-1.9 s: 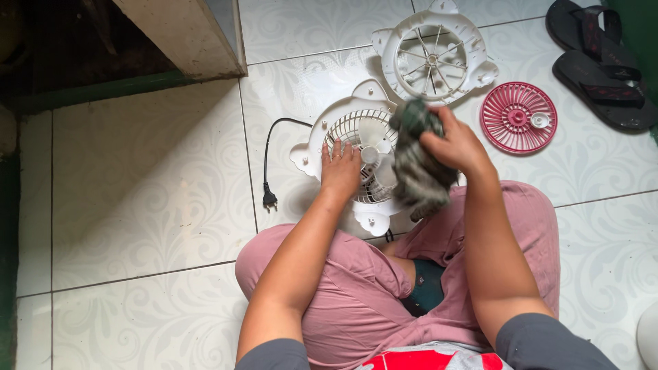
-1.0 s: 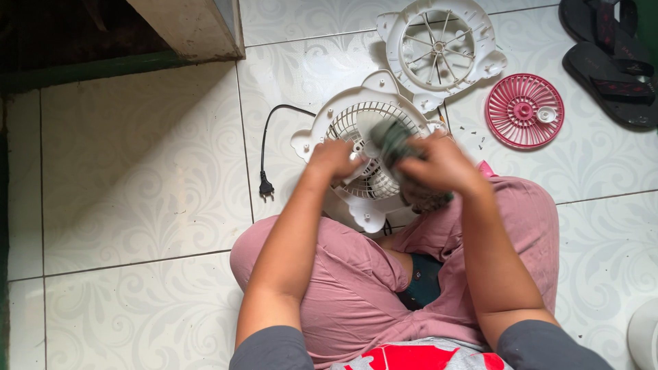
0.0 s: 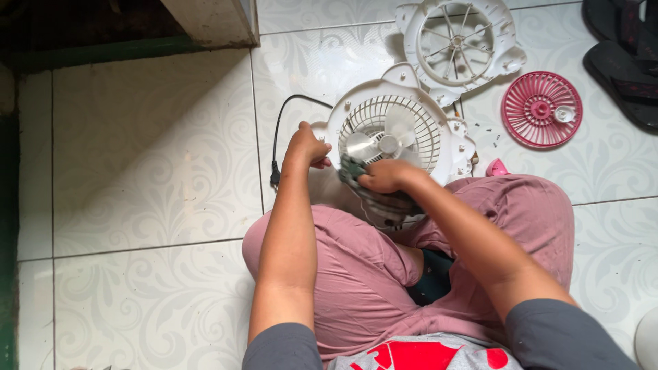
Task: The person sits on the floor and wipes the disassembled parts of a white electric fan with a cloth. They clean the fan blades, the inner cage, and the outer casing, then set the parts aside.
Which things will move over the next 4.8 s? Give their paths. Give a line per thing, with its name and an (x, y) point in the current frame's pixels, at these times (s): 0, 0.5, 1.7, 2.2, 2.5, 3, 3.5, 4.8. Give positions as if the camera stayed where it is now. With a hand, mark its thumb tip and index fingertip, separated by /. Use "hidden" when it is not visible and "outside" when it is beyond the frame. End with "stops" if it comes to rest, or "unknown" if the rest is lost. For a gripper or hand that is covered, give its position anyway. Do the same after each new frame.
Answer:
green plaid cloth: (378, 190) (380, 184) (399, 184) (407, 191) (368, 178) (424, 183) (419, 142) (415, 147)
left hand: (328, 145)/(309, 133) (326, 137)/(310, 124) (331, 121)/(325, 130) (330, 121)/(325, 126) (337, 142)/(332, 151) (325, 123)/(320, 115) (388, 155)/(380, 126) (387, 151)/(376, 132)
right hand: (362, 180)/(372, 180) (351, 159)/(356, 148) (380, 157)/(375, 146) (412, 172)/(410, 169) (357, 161)/(355, 138) (433, 164)/(429, 155) (409, 147)/(405, 128) (417, 133)/(412, 119)

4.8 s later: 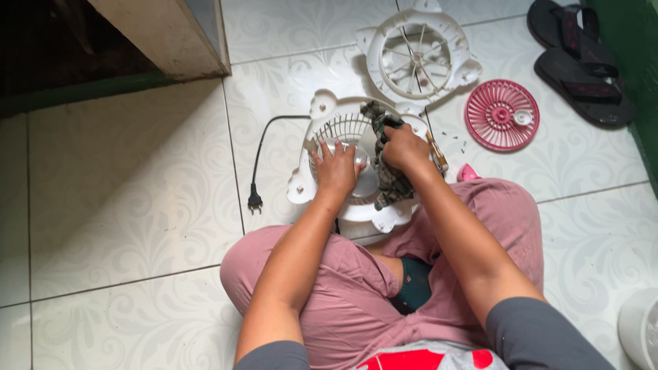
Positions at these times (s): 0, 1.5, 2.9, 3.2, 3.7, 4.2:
green plaid cloth: (390, 159) (394, 180) (398, 183) (411, 201) (399, 176) (392, 182)
left hand: (364, 166)/(351, 148) (356, 167)/(355, 152) (355, 168)/(338, 154) (361, 169)/(354, 156) (359, 166)/(356, 153) (358, 164)/(358, 150)
right hand: (390, 147)/(385, 133) (363, 187)/(365, 178) (398, 155)/(404, 134) (410, 173)/(407, 169) (386, 154)/(386, 132) (387, 151)/(373, 134)

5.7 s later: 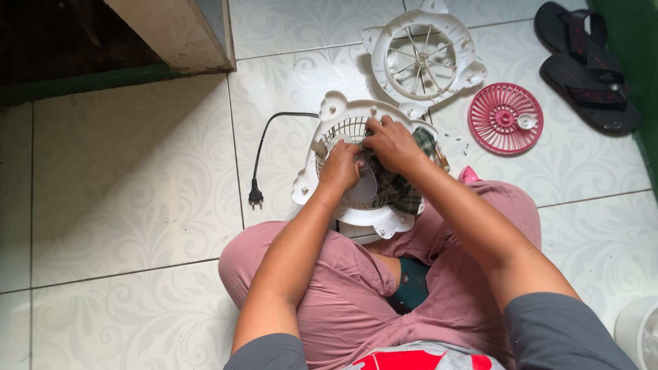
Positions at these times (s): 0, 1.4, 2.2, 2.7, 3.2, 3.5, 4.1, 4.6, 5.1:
green plaid cloth: (401, 173) (411, 165) (403, 174) (399, 176) (401, 171) (419, 151) (398, 175) (399, 175) (396, 169)
right hand: (375, 147)/(366, 147) (438, 141)/(441, 134) (396, 141)/(397, 121) (389, 151)/(374, 140) (389, 133)/(384, 132) (449, 114)/(451, 105) (381, 144)/(378, 139) (377, 134)/(374, 131) (374, 137)/(361, 126)

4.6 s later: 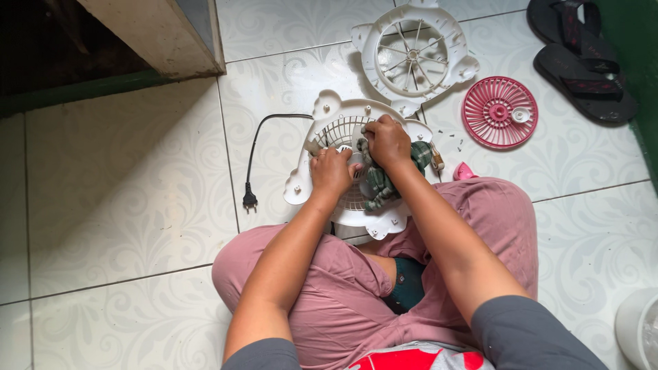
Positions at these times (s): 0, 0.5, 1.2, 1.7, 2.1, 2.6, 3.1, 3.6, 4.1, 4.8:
white fan housing with blades and cord: (361, 162) (361, 163) (364, 165) (367, 166) (370, 167) (369, 168) (367, 167) (368, 169) (346, 154) (347, 156)
green plaid cloth: (391, 175) (387, 169) (384, 175) (420, 187) (397, 185) (408, 174) (401, 166) (407, 187) (400, 177) (390, 164)
left hand: (358, 167)/(349, 157) (359, 167)/(349, 157) (347, 173)/(347, 166) (368, 169)/(354, 170) (365, 175)/(367, 151) (359, 178)/(362, 160) (359, 176)/(356, 160) (366, 175)/(354, 159) (354, 158)/(329, 152) (343, 168)/(336, 148)
right hand: (368, 135)/(365, 131) (365, 138)/(351, 127) (359, 145)/(358, 131) (432, 168)/(432, 157) (404, 170)/(401, 154) (385, 171)/(370, 150) (373, 166)/(368, 143) (394, 178)/(392, 164) (413, 153)/(408, 154) (364, 166)/(367, 137)

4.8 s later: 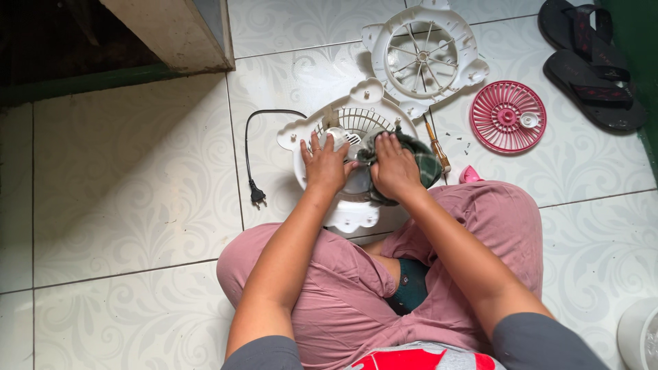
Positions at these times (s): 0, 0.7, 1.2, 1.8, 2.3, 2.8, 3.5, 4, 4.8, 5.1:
white fan housing with blades and cord: (358, 154) (362, 158) (363, 156) (372, 169) (371, 169) (372, 170) (371, 166) (369, 165) (363, 166) (353, 147)
green plaid cloth: (401, 164) (403, 179) (400, 173) (393, 173) (392, 172) (395, 175) (409, 171) (476, 179) (417, 185) (420, 169)
left hand: (354, 166)/(347, 146) (355, 163)/(348, 147) (356, 167)/(347, 154) (328, 167)/(328, 153) (334, 158)/(329, 157) (329, 160)/(330, 152) (374, 170)/(369, 159) (363, 143)/(349, 127) (292, 130)/(297, 135) (285, 113)/(291, 114)
right hand: (374, 166)/(379, 137) (375, 174)/(377, 168) (365, 173)/(370, 152) (364, 180)/(352, 163) (391, 136)/(391, 124) (348, 172)/(350, 162) (385, 157)/(380, 132) (521, 145)/(518, 139) (415, 153)/(409, 149) (450, 131)/(437, 122)

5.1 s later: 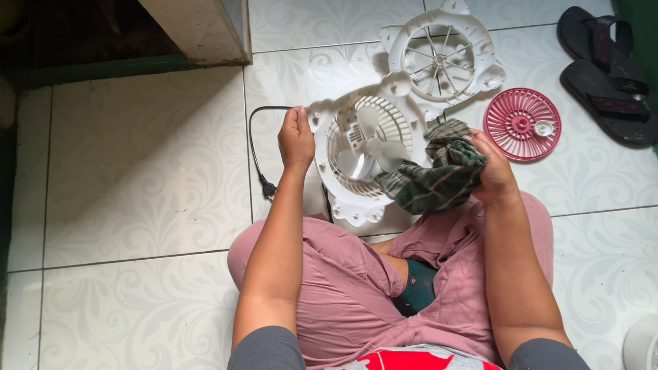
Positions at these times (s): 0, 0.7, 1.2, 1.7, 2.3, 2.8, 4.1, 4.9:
white fan housing with blades and cord: (368, 147) (355, 135) (372, 136) (376, 133) (383, 140) (384, 136) (379, 132) (376, 127)
green plaid cloth: (436, 173) (347, 174) (346, 171) (350, 177) (361, 184) (355, 176) (349, 156) (353, 166)
left hand: (302, 110)/(307, 111) (292, 120)/(298, 114) (304, 120)/(313, 116) (309, 123)/(317, 118) (319, 119)/(324, 113) (318, 119)/(324, 112) (310, 119)/(312, 113) (306, 119)/(308, 113)
right hand: (469, 135)/(455, 126) (325, 145)/(324, 124) (342, 143)/(350, 125) (346, 165)/(337, 154) (328, 168)/(343, 136) (353, 176)/(360, 168) (360, 176)/(354, 171) (368, 168)/(366, 163)

